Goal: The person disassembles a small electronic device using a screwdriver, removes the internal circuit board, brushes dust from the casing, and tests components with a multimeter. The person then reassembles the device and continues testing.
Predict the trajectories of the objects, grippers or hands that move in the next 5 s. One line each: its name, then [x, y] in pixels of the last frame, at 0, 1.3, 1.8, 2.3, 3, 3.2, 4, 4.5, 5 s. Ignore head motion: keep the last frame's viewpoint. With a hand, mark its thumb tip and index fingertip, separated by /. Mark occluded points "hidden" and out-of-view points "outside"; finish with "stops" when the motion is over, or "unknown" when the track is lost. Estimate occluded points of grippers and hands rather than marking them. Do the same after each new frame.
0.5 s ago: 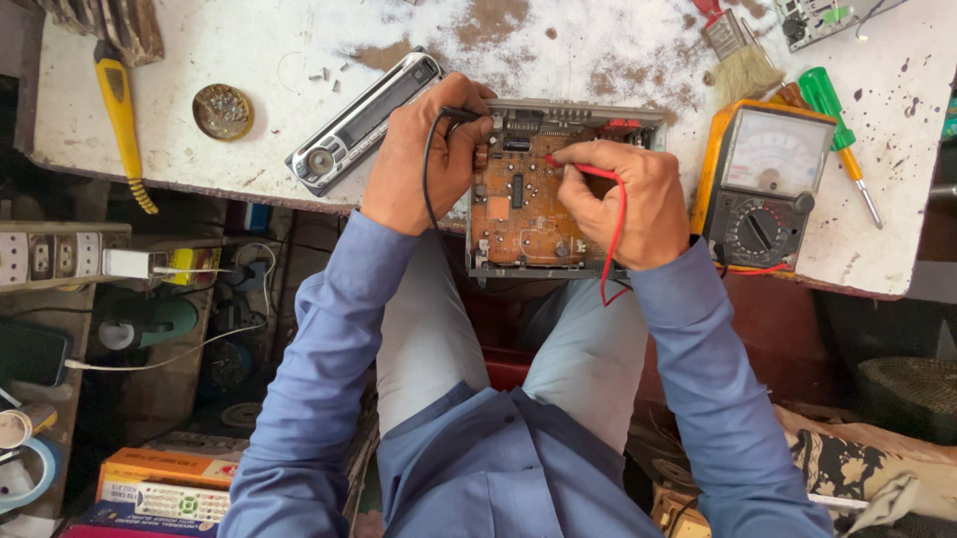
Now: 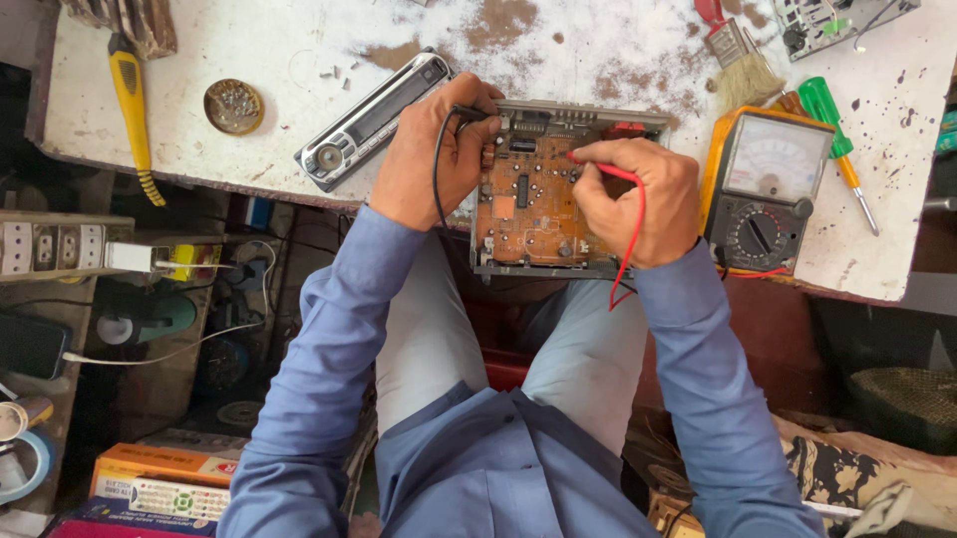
red multimeter probe: [606, 167] [596, 166] [593, 167] [594, 166] [604, 165] [711, 131] [659, 261] [649, 257] [646, 256]
right hand: [590, 166]/[584, 152] [578, 166]/[575, 148] [576, 169]/[574, 151] [577, 168]/[572, 150] [588, 161]/[580, 146] [716, 145]/[698, 130] [668, 266]/[665, 258] [652, 263]/[656, 249] [646, 263]/[654, 252]

